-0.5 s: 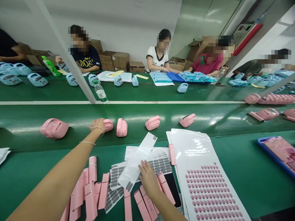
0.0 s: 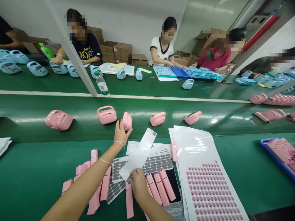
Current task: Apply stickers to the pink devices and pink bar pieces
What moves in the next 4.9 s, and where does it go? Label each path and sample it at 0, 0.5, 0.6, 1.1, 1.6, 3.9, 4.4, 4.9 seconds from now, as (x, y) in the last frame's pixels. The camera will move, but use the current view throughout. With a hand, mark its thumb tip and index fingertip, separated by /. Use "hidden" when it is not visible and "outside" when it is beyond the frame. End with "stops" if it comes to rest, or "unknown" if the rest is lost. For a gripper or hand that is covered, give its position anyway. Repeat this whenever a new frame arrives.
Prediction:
pink device with handle: (127, 122) (121, 135) (116, 148) (117, 173) (129, 200) (134, 206) (135, 207) (132, 202)
gray oblong sticker: hidden hidden (131, 176) (131, 183) (133, 205) (139, 194) (141, 194) (137, 187)
gray oblong sticker: hidden (134, 164) (134, 162) (136, 167) (151, 172) (148, 165) (153, 162) (144, 220)
left hand: (132, 130)/(124, 121) (112, 139)/(114, 140) (111, 152)/(112, 149) (115, 179)/(115, 172) (125, 176)/(129, 185) (130, 180)/(135, 182) (130, 183)/(135, 182) unknown
right hand: (128, 177)/(128, 177) (135, 178)/(134, 167) (134, 179)/(133, 164) (135, 180)/(138, 170) (140, 195)/(155, 175) (147, 190)/(154, 168) (138, 209)/(154, 170) (152, 207)/(153, 219)

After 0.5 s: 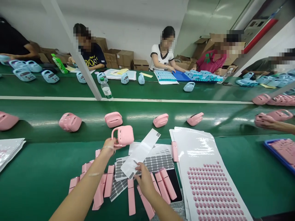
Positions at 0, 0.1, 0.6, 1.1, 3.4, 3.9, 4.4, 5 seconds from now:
pink device with handle: (124, 136) (119, 148) (120, 171) (131, 194) (136, 199) (137, 201) (134, 195) (131, 188)
gray oblong sticker: hidden (133, 174) (133, 180) (135, 193) (140, 187) (142, 188) (139, 181) (135, 173)
gray oblong sticker: (136, 163) (136, 161) (138, 165) (151, 165) (148, 159) (152, 156) (144, 205) (138, 212)
left hand: (116, 139)/(117, 140) (115, 151)/(115, 148) (118, 176)/(118, 170) (127, 171)/(132, 179) (132, 174)/(137, 177) (133, 177)/(137, 177) unknown
right hand: (137, 176)/(136, 166) (137, 177)/(135, 163) (137, 178)/(140, 168) (141, 184)/(155, 169) (147, 180)/(154, 162) (139, 195)/(154, 164) (151, 194)/(152, 204) (143, 209)/(145, 214)

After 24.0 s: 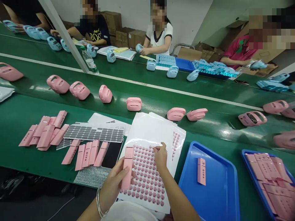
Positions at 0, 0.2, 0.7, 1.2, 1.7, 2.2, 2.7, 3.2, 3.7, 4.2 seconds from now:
pink bar piece: (128, 168) (130, 170) (138, 178) (141, 191) (141, 190) (141, 190) (180, 158) (211, 176) stops
pink bar piece: (101, 153) (101, 153) (101, 153) (101, 153) (101, 153) (101, 153) (101, 153) (103, 147) (115, 172) (127, 176)
left hand: (130, 164)/(132, 159) (133, 166)/(133, 157) (138, 172)/(137, 161) (137, 170)/(149, 181) (137, 171)/(149, 190) (137, 171)/(149, 190) (131, 157)/(128, 151) (104, 149)/(100, 143) (117, 161)/(117, 156) (128, 163)/(130, 159)
right hand: (155, 147)/(160, 141) (155, 148)/(160, 142) (155, 150)/(163, 148) (157, 164)/(170, 160) (153, 165)/(167, 160) (153, 166)/(166, 164) (177, 158)/(181, 154) (160, 149)/(163, 143) (151, 146)/(154, 142) unknown

